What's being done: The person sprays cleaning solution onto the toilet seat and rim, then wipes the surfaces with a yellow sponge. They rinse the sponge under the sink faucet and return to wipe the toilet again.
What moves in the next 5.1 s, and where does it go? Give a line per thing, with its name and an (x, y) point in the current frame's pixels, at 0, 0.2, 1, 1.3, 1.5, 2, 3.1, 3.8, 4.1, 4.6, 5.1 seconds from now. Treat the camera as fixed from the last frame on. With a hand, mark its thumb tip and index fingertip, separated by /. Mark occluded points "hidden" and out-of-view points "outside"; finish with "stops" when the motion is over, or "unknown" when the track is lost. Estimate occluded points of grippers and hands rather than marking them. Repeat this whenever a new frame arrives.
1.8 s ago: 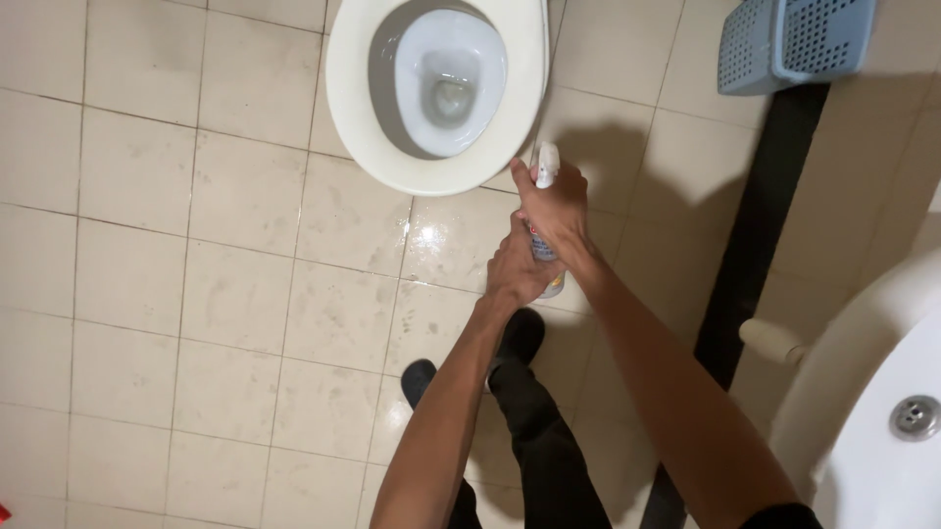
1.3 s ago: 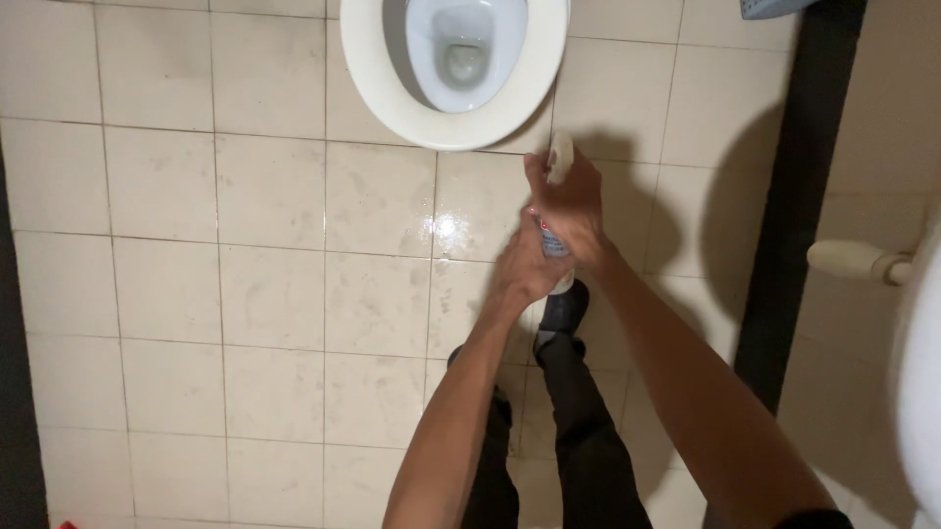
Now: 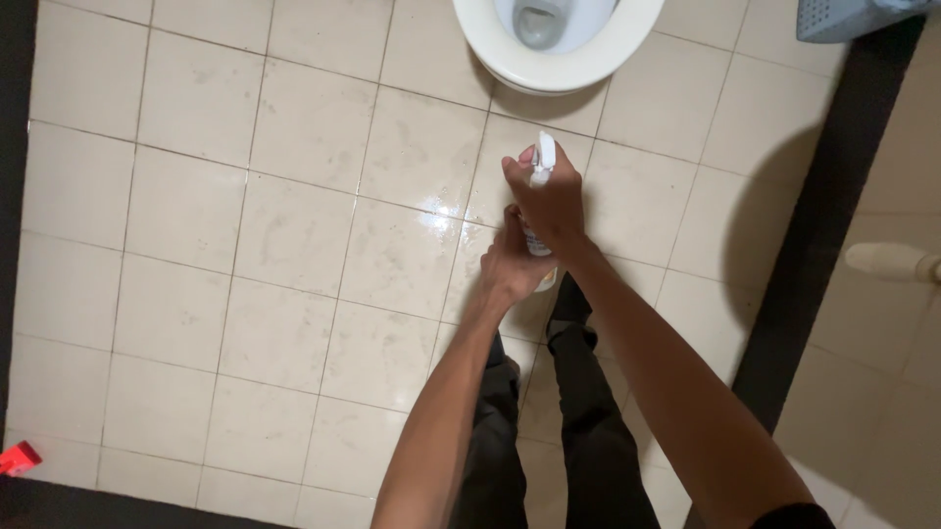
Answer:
clear spray bottle with white trigger: (541, 215) (527, 209) (528, 149) (530, 114) (528, 85) (535, 42) outside outside outside outside outside
left hand: (571, 259)/(526, 209) (560, 255)/(511, 202) (566, 191)/(514, 146) (571, 150)/(511, 113) (570, 129)/(512, 90) (582, 88)/(508, 53) outside outside outside outside outside
right hand: (508, 164)/(525, 165) (493, 157)/(511, 162) (488, 95)/(505, 102) (483, 42)/(505, 58) (475, 17)/(499, 24) outside/(503, 1) outside outside outside outside outside

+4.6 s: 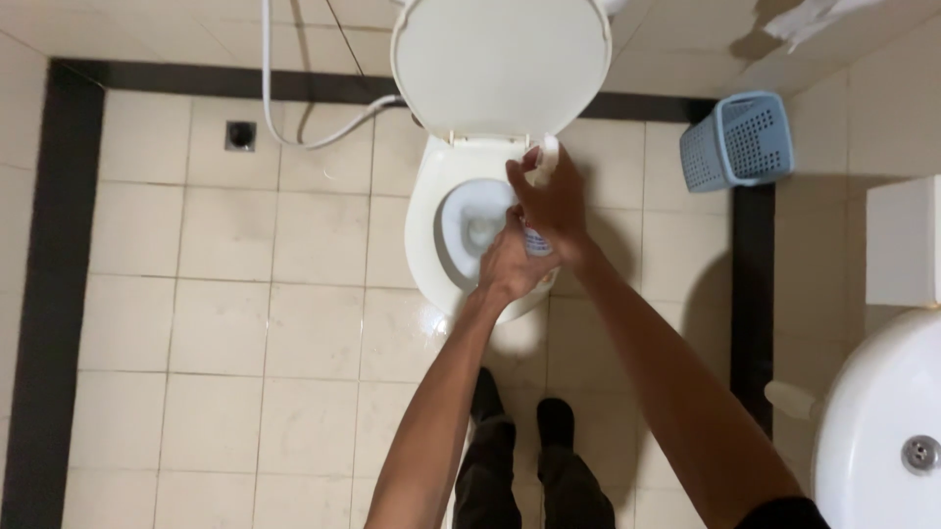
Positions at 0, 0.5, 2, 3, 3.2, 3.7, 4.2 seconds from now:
clear spray bottle with white trigger: (543, 215) (522, 234) (737, 478) outside outside outside outside
left hand: (568, 260)/(524, 205) (552, 269)/(504, 226) outside/(708, 442) outside outside outside outside
right hand: (510, 168)/(529, 164) (486, 180)/(500, 202) (719, 425)/(736, 348) unknown

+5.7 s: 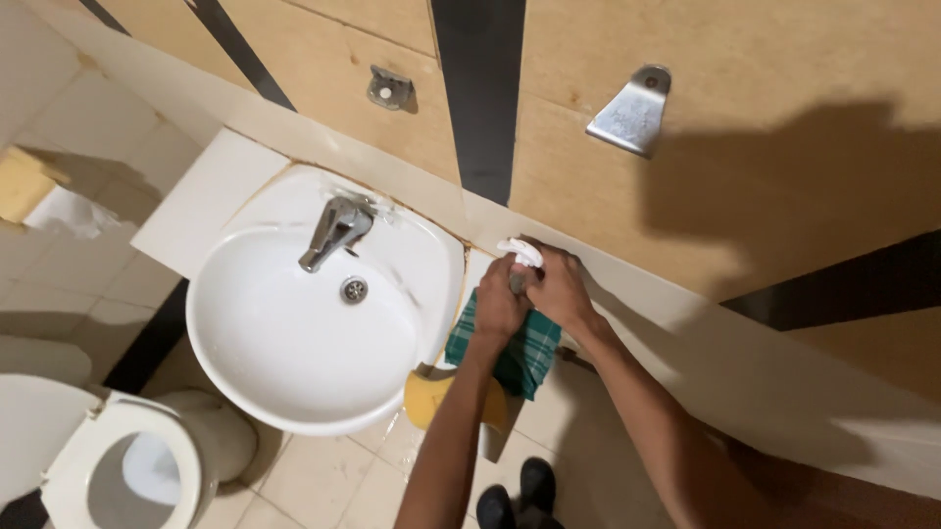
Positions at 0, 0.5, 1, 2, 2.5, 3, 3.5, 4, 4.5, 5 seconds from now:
left hand: (524, 281)/(515, 253) (523, 285)/(512, 251) (518, 284)/(507, 258) (519, 285)/(508, 257) (517, 285)/(506, 256) (519, 288)/(505, 256) (516, 285)/(502, 255) (521, 290)/(507, 256) (526, 305)/(494, 259) (484, 336)/(460, 307)
right hand: (520, 268)/(516, 240) (511, 269)/(509, 246) (504, 272)/(503, 248) (504, 272)/(505, 247) (506, 272)/(506, 243) (506, 273)/(507, 246) (502, 273)/(503, 244) (510, 277)/(513, 247) (520, 294)/(534, 266) (522, 342)/(533, 310)

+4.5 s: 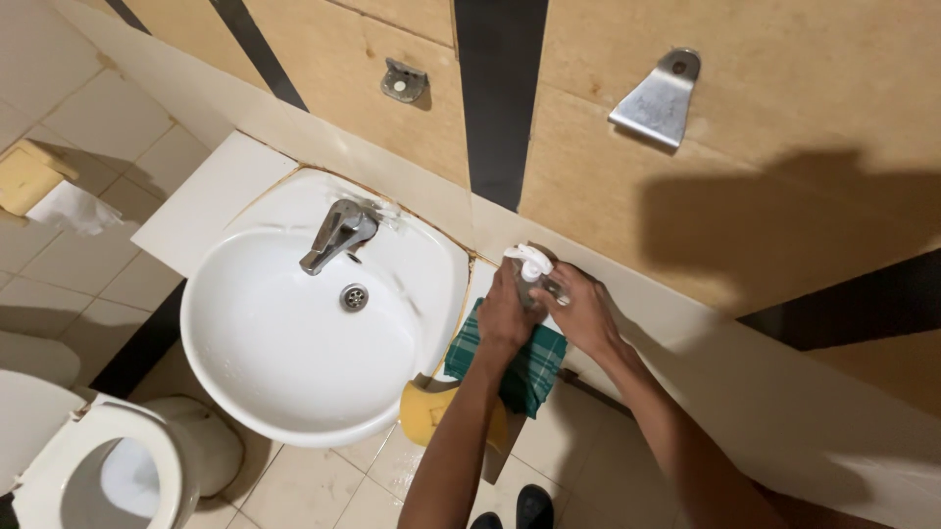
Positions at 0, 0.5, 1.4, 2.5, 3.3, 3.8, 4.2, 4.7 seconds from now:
yellow sponge: (445, 416) (445, 416) (434, 432) outside outside outside outside outside
left hand: (539, 306)/(508, 256) (493, 337)/(470, 306) (430, 453)/(413, 395) outside outside outside outside outside
right hand: (534, 292)/(550, 265) (533, 343)/(547, 311) (461, 459)/(451, 399) outside outside outside outside outside

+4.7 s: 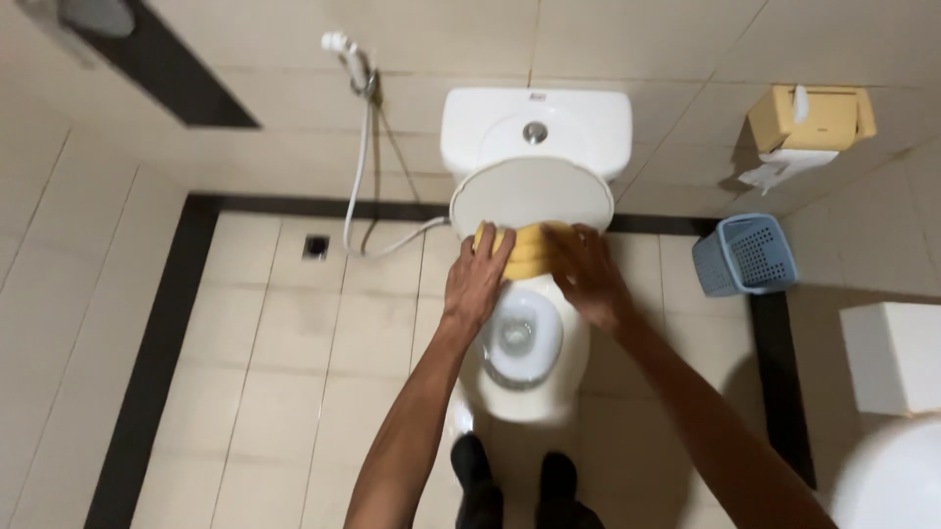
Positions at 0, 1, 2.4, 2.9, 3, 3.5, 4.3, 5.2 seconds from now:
yellow sponge: (526, 251) (527, 190) (478, 217) (543, 207) (558, 211) (556, 219) (486, 224) (538, 225)
left hand: (503, 287)/(510, 234) (501, 209)/(510, 192) (457, 238)/(462, 216) (514, 222)/(524, 204) (528, 224)/(539, 205) (528, 227)/(536, 213) (469, 245)/(471, 225) (515, 226)/(522, 213)
right hand: (557, 276)/(548, 233) (560, 205)/(538, 185) (510, 224)/(484, 210) (574, 218)/(555, 202) (583, 225)/(573, 205) (569, 237)/(569, 214) (517, 234)/(492, 222) (551, 244)/(551, 221)

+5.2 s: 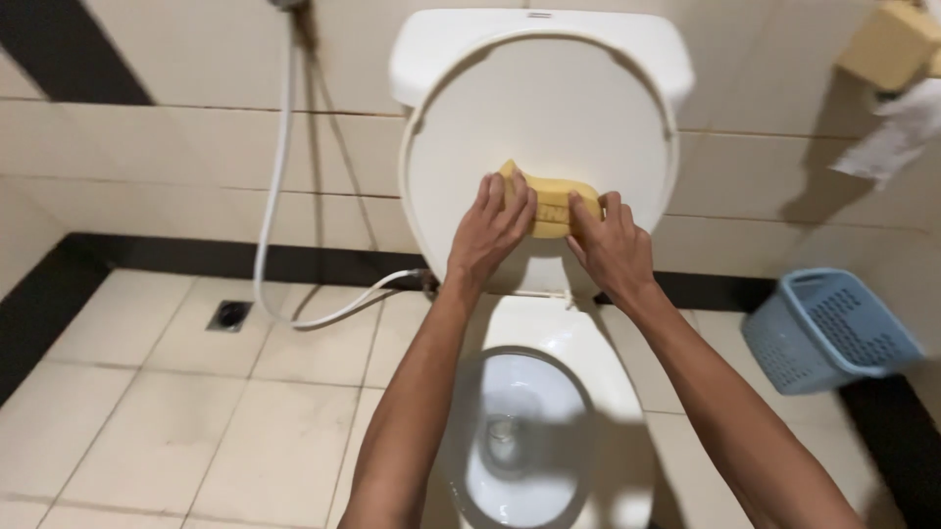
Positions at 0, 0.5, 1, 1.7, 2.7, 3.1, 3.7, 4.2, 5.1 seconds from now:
yellow sponge: (548, 206) (451, 210) (565, 223) (541, 241) (562, 251) (611, 263) (560, 326) (438, 398) (447, 356)
left hand: (510, 211)/(521, 182) (417, 248)/(426, 210) (526, 257)/(535, 218) (505, 251)/(515, 223) (534, 264)/(529, 246) (568, 267)/(581, 239) (517, 343)/(527, 304) (414, 427)/(399, 383) (432, 397)/(409, 347)
right hand: (569, 241)/(571, 194) (500, 215)/(465, 194) (612, 233)/(583, 204) (561, 270)/(565, 234) (606, 264)/(584, 230) (640, 290)/(641, 249) (599, 349)/(590, 302) (486, 407)/(459, 361) (494, 362)/(462, 320)

